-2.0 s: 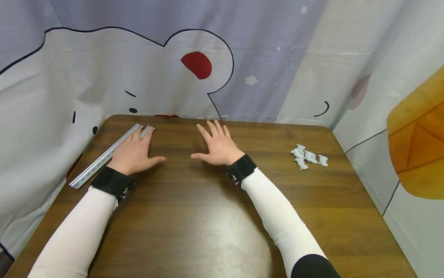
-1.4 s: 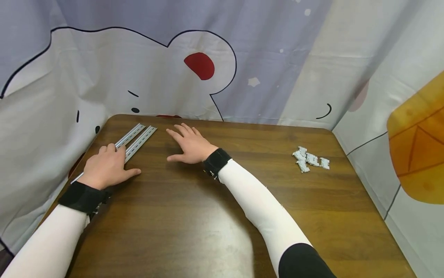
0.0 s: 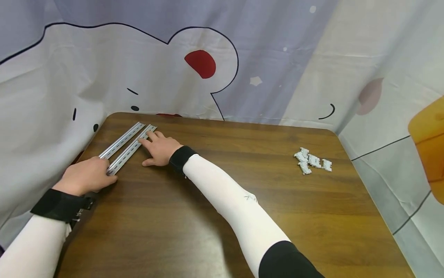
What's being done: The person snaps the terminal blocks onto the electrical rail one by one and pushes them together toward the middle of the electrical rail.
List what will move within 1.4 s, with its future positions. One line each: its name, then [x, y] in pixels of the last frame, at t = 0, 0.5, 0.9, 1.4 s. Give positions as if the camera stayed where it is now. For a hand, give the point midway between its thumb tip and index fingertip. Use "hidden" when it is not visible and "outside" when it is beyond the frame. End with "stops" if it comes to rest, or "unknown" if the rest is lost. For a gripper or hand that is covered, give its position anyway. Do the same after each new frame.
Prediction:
short slotted metal DIN rail: [131, 149] [136, 155] [139, 158] [145, 156]
left hand: [112, 177] [115, 178] [117, 175] [122, 169]
right hand: [140, 151] [138, 152] [143, 152] [159, 150]

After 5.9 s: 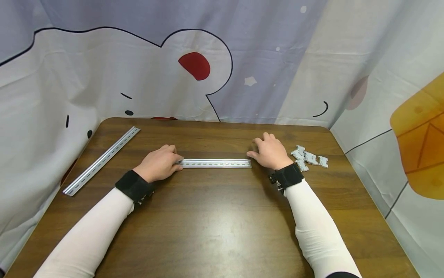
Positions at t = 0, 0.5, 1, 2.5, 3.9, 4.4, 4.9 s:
gray terminal block: [302, 165] hidden hidden hidden [264, 143] [244, 143] [224, 150]
right hand: [248, 148] [275, 145] [286, 148] [286, 147] [262, 135] [246, 136] [226, 144]

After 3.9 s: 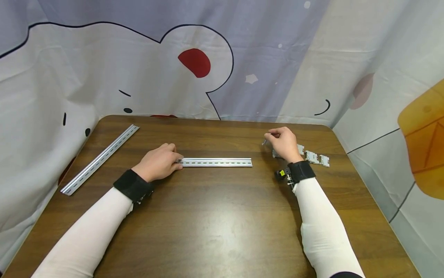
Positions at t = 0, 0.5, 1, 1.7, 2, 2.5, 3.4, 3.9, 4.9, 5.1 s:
gray terminal block: [265, 142] [246, 142] [225, 149] [208, 162] [207, 163] [207, 156] [212, 154] [216, 152] hidden hidden
left hand: [182, 163] [181, 164] [188, 158] [202, 168] [201, 167] [201, 162] [204, 165] [194, 160] [190, 162] [191, 162]
right hand: [263, 134] [246, 135] [227, 143] [210, 155] [208, 156] [209, 152] [212, 155] [215, 152] [207, 153] [206, 154]

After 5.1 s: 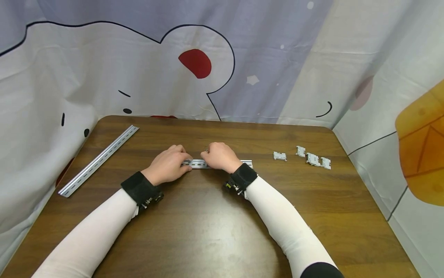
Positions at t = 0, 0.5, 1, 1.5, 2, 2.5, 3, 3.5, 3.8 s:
right hand: [206, 155] [205, 159] [205, 162] [205, 163] [204, 165] [204, 166] [205, 163] [215, 155] [227, 151]

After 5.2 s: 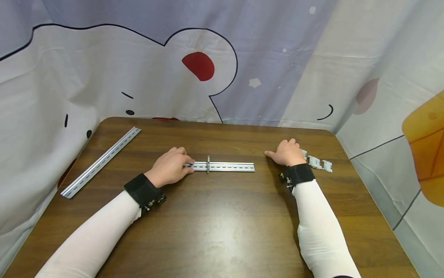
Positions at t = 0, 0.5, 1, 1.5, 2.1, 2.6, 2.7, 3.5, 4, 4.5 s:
gray terminal block: hidden hidden hidden [277, 158] [274, 154] [265, 144] [263, 143] [241, 145] [234, 148] [230, 149]
right hand: [271, 150] [271, 156] [272, 158] [274, 161] [271, 156] [261, 144] [258, 143] [237, 145] [230, 148] [226, 149]

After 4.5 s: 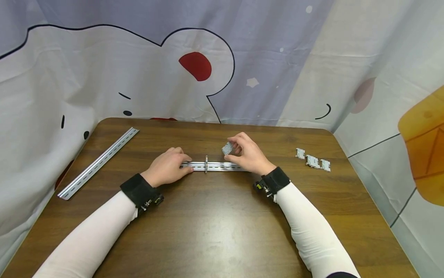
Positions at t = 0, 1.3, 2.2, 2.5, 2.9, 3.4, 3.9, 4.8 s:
gray terminal block: [228, 149] [209, 161] [205, 175] [205, 180] [207, 182] [215, 172] [218, 162] [211, 162]
left hand: [191, 165] [201, 163] [202, 170] [203, 174] [203, 175] [197, 165] [192, 163] [191, 165]
right hand: [224, 149] [206, 161] [209, 175] [209, 180] [211, 181] [218, 170] [221, 161] [213, 158]

